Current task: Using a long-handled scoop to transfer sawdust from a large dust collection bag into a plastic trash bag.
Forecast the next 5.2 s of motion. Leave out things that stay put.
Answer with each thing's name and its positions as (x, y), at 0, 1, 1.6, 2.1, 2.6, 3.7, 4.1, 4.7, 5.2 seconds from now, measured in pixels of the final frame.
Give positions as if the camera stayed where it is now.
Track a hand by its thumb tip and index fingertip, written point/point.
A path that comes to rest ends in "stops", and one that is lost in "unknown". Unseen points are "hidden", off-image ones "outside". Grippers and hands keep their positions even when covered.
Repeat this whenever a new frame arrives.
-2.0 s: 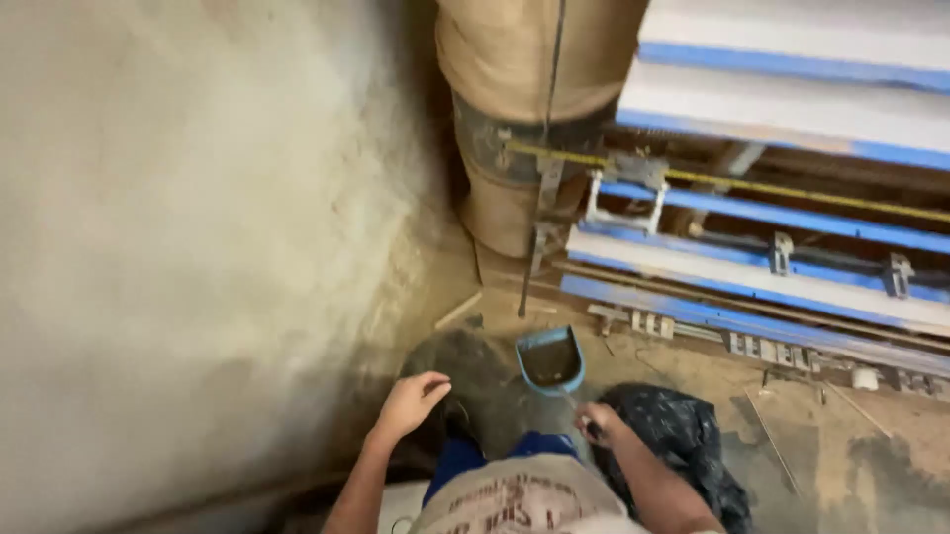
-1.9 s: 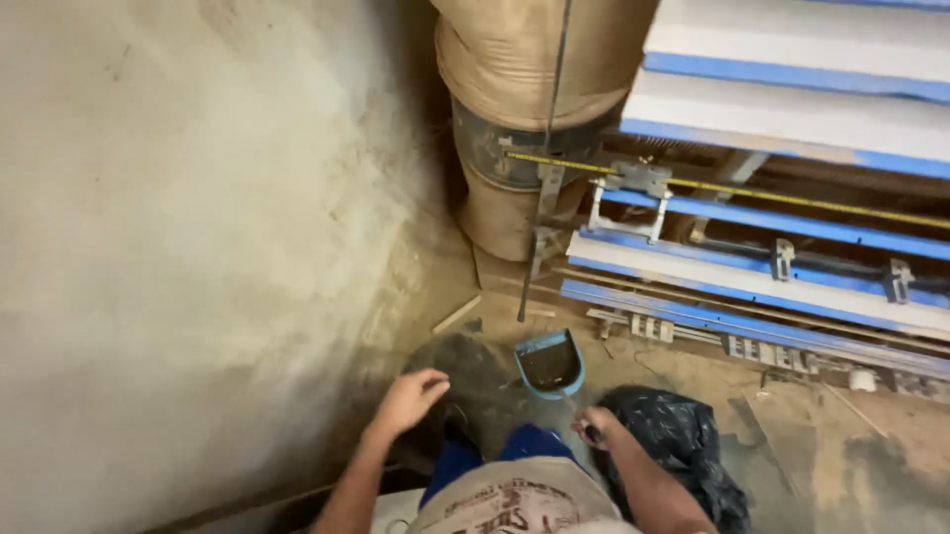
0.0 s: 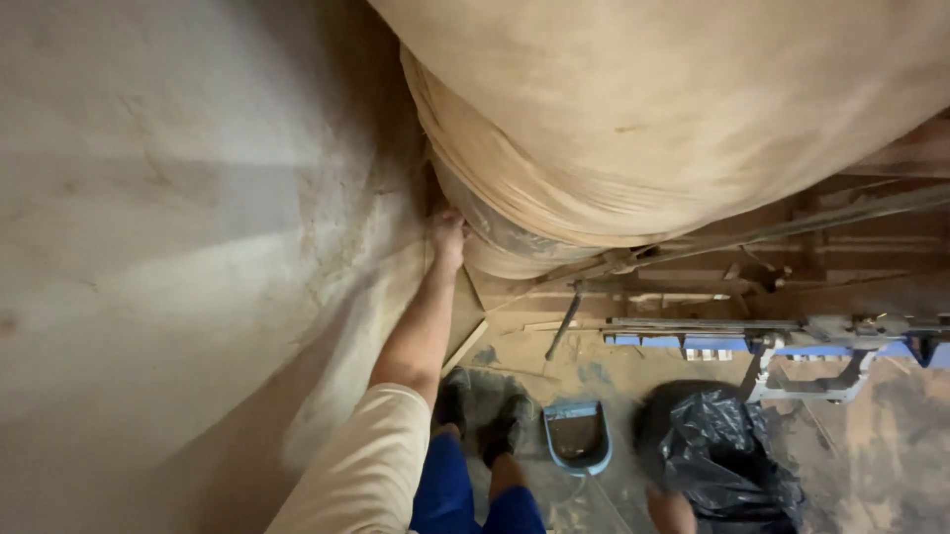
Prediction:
tan cloth dust bag full of sawdust: (497, 263) (480, 269) (487, 271) (498, 274) (488, 268) (483, 291) (480, 296) (470, 324) (458, 380)
left hand: (464, 210)/(456, 208) (442, 197)/(451, 200) (453, 243)/(452, 231) (462, 285)/(462, 280) (443, 262)/(444, 266) (439, 339)/(442, 342) (454, 372)/(446, 376) (444, 423)/(440, 428) (442, 478)/(437, 477)
right hand: (649, 480)/(652, 477) (543, 277)/(552, 276) (551, 312)/(552, 315) (554, 304)/(568, 295) (550, 311)/(554, 308) (550, 335)/(557, 330) (549, 343)/(552, 339) (537, 394)/(545, 391) (536, 442)/(544, 437)

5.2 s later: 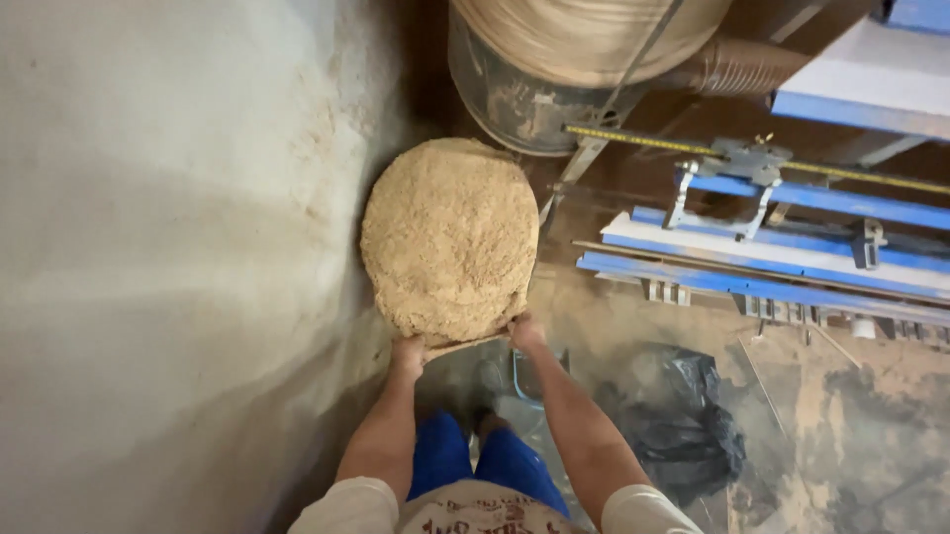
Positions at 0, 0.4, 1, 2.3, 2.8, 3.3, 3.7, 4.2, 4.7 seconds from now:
tan cloth dust bag full of sawdust: (450, 240) (456, 284) (482, 360) (502, 391) (518, 409) (550, 447) (547, 466) stops
blue scoop with long white handle: (531, 378) (531, 378) (531, 378) (574, 388) (573, 384) (618, 430) (644, 453) (652, 469) (619, 445)
left hand: (421, 335)/(416, 340) (418, 376)/(417, 380) (435, 443)/(435, 449) (464, 461)/(468, 469) (476, 485)/(480, 492) (568, 518)/(550, 516) outside outside outside
right hand: (509, 324)/(516, 326) (507, 365)/(516, 366) (521, 425)/(529, 415) (616, 480)/(621, 471) (640, 442)/(648, 435) (727, 532)/(730, 515) outside outside (675, 518)/outside

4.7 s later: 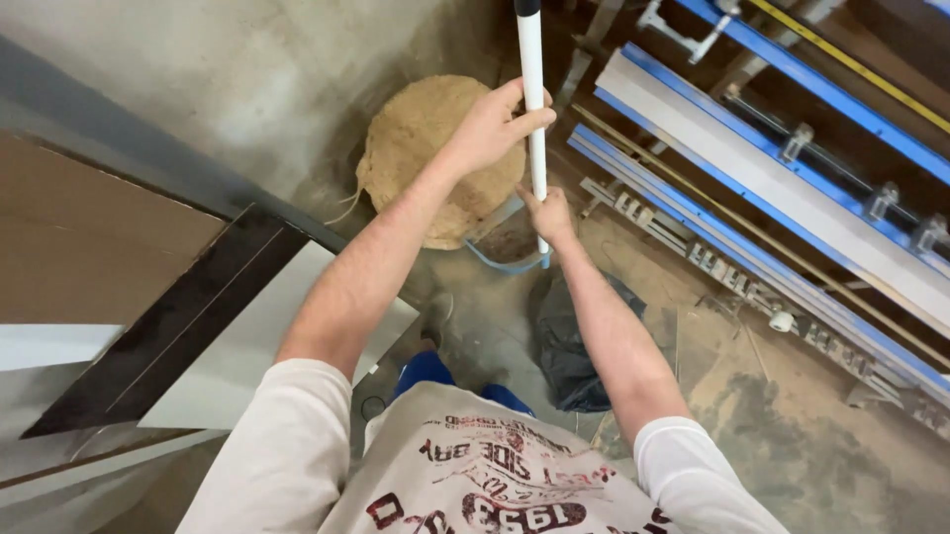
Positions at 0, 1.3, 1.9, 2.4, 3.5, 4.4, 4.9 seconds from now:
tan cloth dust bag full of sawdust: (436, 156) (452, 164) (445, 161) (450, 170) (440, 180) stops
blue scoop with long white handle: (514, 237) (468, 179) (464, 179) (453, 175) (454, 176) (465, 191) (487, 188)
left hand: (550, 114)/(548, 110) (383, 157)/(378, 157) (377, 163)/(379, 167) (379, 166)/(383, 173) (451, 172)/(467, 196) (511, 231)/(509, 242) (540, 233)/(541, 247)
right hand: (515, 186)/(538, 206) (464, 150)/(470, 161) (461, 160)/(465, 167) (447, 146)/(452, 157) (428, 115)/(436, 118) (516, 211)/(525, 219) (544, 242)/(553, 248)

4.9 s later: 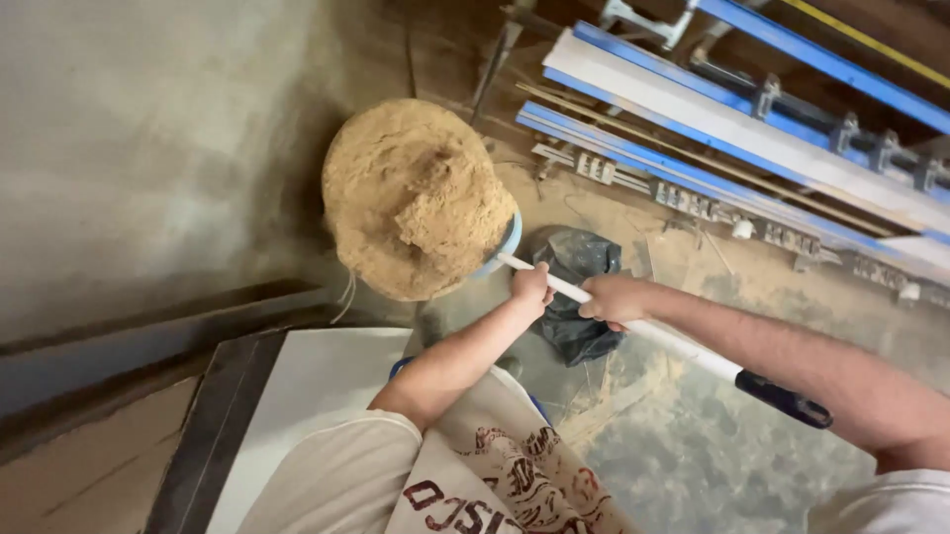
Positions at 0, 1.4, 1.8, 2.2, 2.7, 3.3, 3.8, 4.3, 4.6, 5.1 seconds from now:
blue scoop with long white handle: (478, 237) (654, 373) (609, 364) (600, 356) (604, 355) (605, 343) (639, 320) (617, 298) (624, 296) (628, 308)
black plastic trash bag: (576, 294) (576, 294) (578, 293) (597, 290) (584, 293) (585, 296) (605, 288) (595, 297) (593, 301) (588, 304)
left hand: (544, 263)/(548, 276) (624, 343)/(612, 340) (615, 322)/(592, 314) (635, 318)/(623, 314) (644, 306)/(643, 289) (612, 329)/(604, 316) (670, 308)/(666, 301) (605, 278)/(596, 277) (604, 288)/(597, 288) (612, 293)/(604, 293)
right hand: (581, 312)/(588, 311) (629, 435)/(626, 440) (579, 437)/(582, 441) (591, 426)/(587, 432) (591, 432)/(591, 435) (606, 392)/(603, 392) (631, 372)/(627, 370) (614, 346)/(610, 349) (616, 359)/(616, 358) (620, 356)/(618, 357)

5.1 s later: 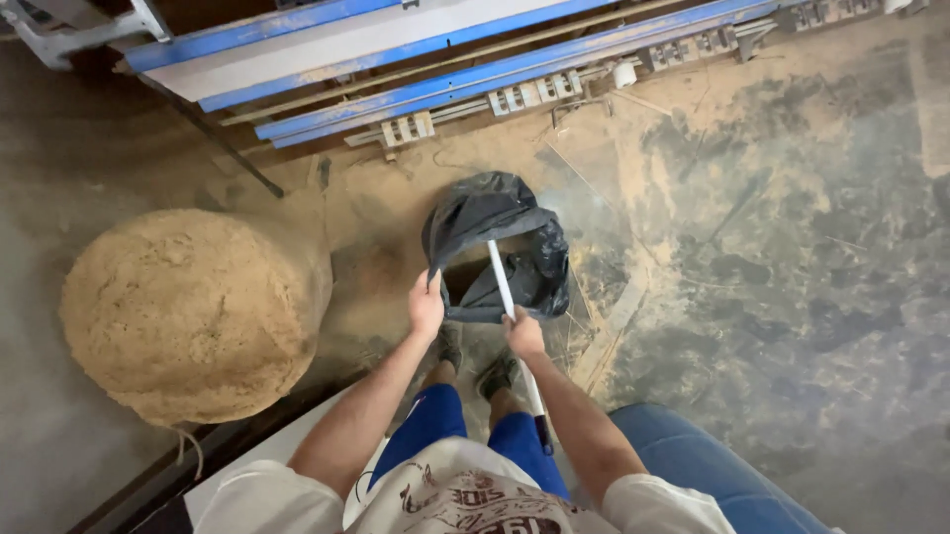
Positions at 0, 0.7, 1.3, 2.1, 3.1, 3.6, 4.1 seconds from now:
tan cloth dust bag full of sawdust: (187, 314) (187, 314) (187, 314) (187, 314) (187, 314) (204, 301) (224, 291)
blue scoop with long white handle: (494, 252) (528, 241) (558, 325) (389, 407) (162, 390) (235, 323) (257, 310)
left hand: (436, 263)/(437, 264) (429, 244)/(425, 248) (438, 234)/(439, 242) (540, 395)/(543, 385) (197, 315)/(198, 306) (132, 358)/(141, 354) (129, 340)/(150, 339)
right hand: (508, 312)/(515, 309) (576, 316)/(575, 319) (660, 409)/(646, 415) (578, 436)/(562, 464) (76, 349)/(108, 355) (244, 314)/(256, 310) (268, 301)/(281, 304)

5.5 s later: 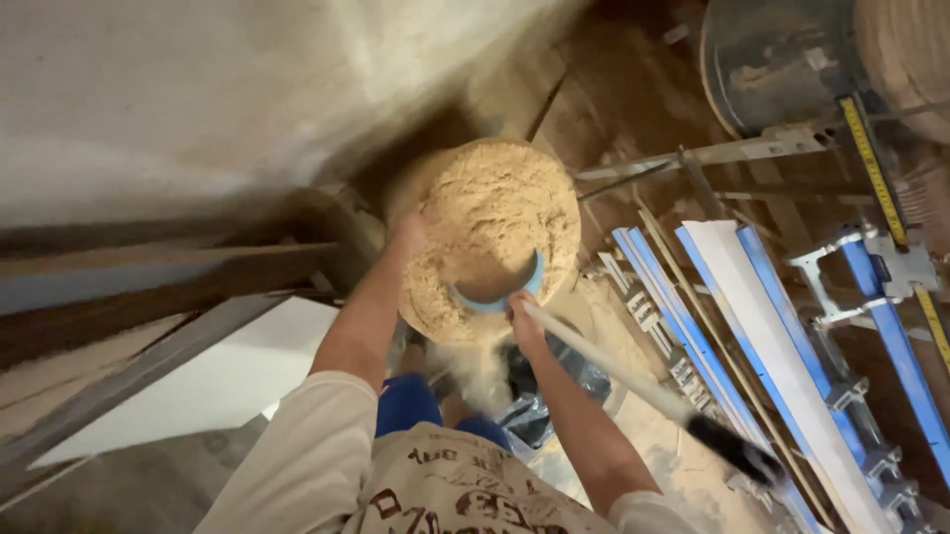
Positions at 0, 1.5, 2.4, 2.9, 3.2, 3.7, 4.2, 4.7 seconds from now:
tan cloth dust bag full of sawdust: (488, 237) (481, 234) (454, 197) stops
blue scoop with long white handle: (500, 285) (494, 281) (592, 428) outside outside outside outside outside
left hand: (437, 198)/(424, 199) (418, 194)/(409, 200) outside outside outside outside (469, 442)/(464, 428) (521, 418)/(520, 403)
right hand: (513, 298)/(508, 305) (507, 292)/(504, 296) (566, 445)/(557, 450) outside outside outside outside outside

